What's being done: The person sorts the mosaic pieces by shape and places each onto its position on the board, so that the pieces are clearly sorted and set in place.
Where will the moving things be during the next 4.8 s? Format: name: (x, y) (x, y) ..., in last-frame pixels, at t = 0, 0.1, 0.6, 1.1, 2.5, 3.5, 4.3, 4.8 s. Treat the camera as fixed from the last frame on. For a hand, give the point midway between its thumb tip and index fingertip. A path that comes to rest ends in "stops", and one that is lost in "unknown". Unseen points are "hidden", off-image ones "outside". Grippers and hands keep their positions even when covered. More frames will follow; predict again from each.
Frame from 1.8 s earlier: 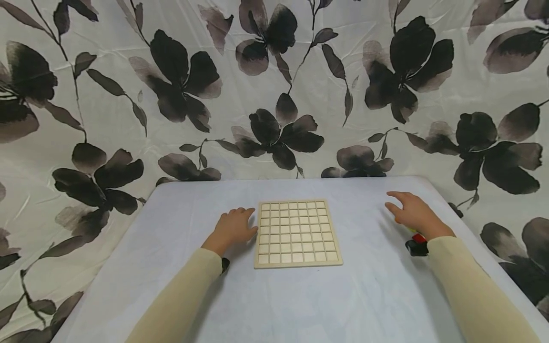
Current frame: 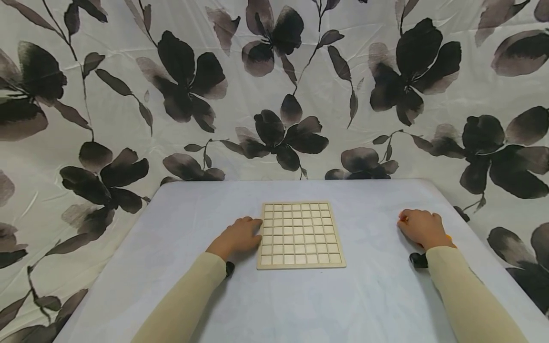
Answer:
orange round mosaic piece: (402, 219) (403, 219) (402, 219) (401, 217) (371, 212) (343, 216) (330, 217) (328, 218)
right hand: (391, 221) (391, 221) (391, 222) (387, 220) (359, 216) (331, 219) (319, 220) (316, 221)

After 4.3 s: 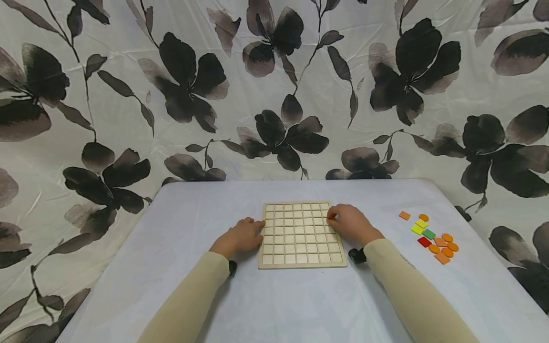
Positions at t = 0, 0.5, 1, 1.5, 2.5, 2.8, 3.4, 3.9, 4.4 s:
right hand: (319, 220) (317, 221) (317, 221) (318, 220) (348, 213) (357, 212) (375, 211) (388, 211) (404, 214)

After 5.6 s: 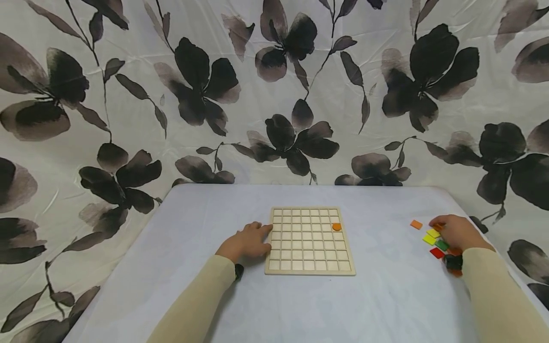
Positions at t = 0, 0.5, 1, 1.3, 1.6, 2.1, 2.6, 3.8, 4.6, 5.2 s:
orange round mosaic piece: (437, 226) (437, 221) (410, 214) (394, 213) (374, 213) (354, 214) (345, 215) (330, 223) stops
right hand: (427, 230) (424, 225) (396, 215) (381, 214) (361, 215) (342, 216) (333, 216) (318, 224) stops

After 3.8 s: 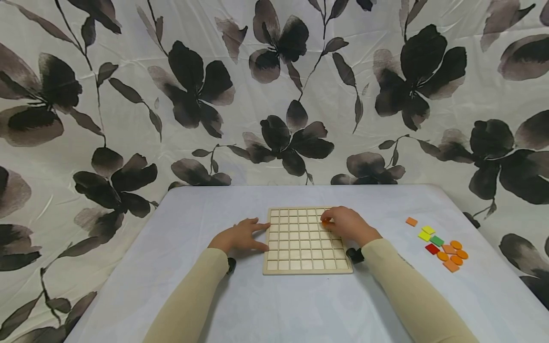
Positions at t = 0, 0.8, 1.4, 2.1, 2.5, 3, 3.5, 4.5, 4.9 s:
right hand: (314, 223) (312, 226) (314, 225) (328, 222) (346, 221) (367, 223) (391, 226) (436, 238) (443, 244)

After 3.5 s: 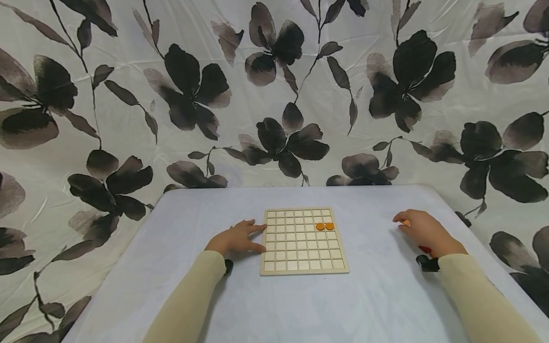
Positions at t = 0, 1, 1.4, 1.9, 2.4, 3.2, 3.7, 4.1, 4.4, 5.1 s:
orange round mosaic piece: hidden hidden (449, 242) (450, 242) (447, 239) (425, 230) (403, 225) (383, 222) (371, 220) (350, 222)
right hand: (385, 225) (429, 237) (437, 242) (438, 245) (435, 241) (413, 233) (390, 227) (373, 223) (360, 221) (341, 223)

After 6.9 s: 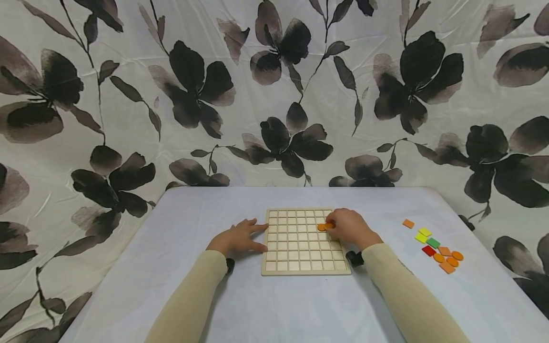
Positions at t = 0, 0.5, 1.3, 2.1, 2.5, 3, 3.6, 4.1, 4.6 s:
orange round mosaic piece: (329, 226) (323, 225) (314, 227) stops
right hand: (319, 225) (312, 225) (303, 226) (301, 227) (301, 226) (305, 223) (322, 222) (338, 222) (353, 225)

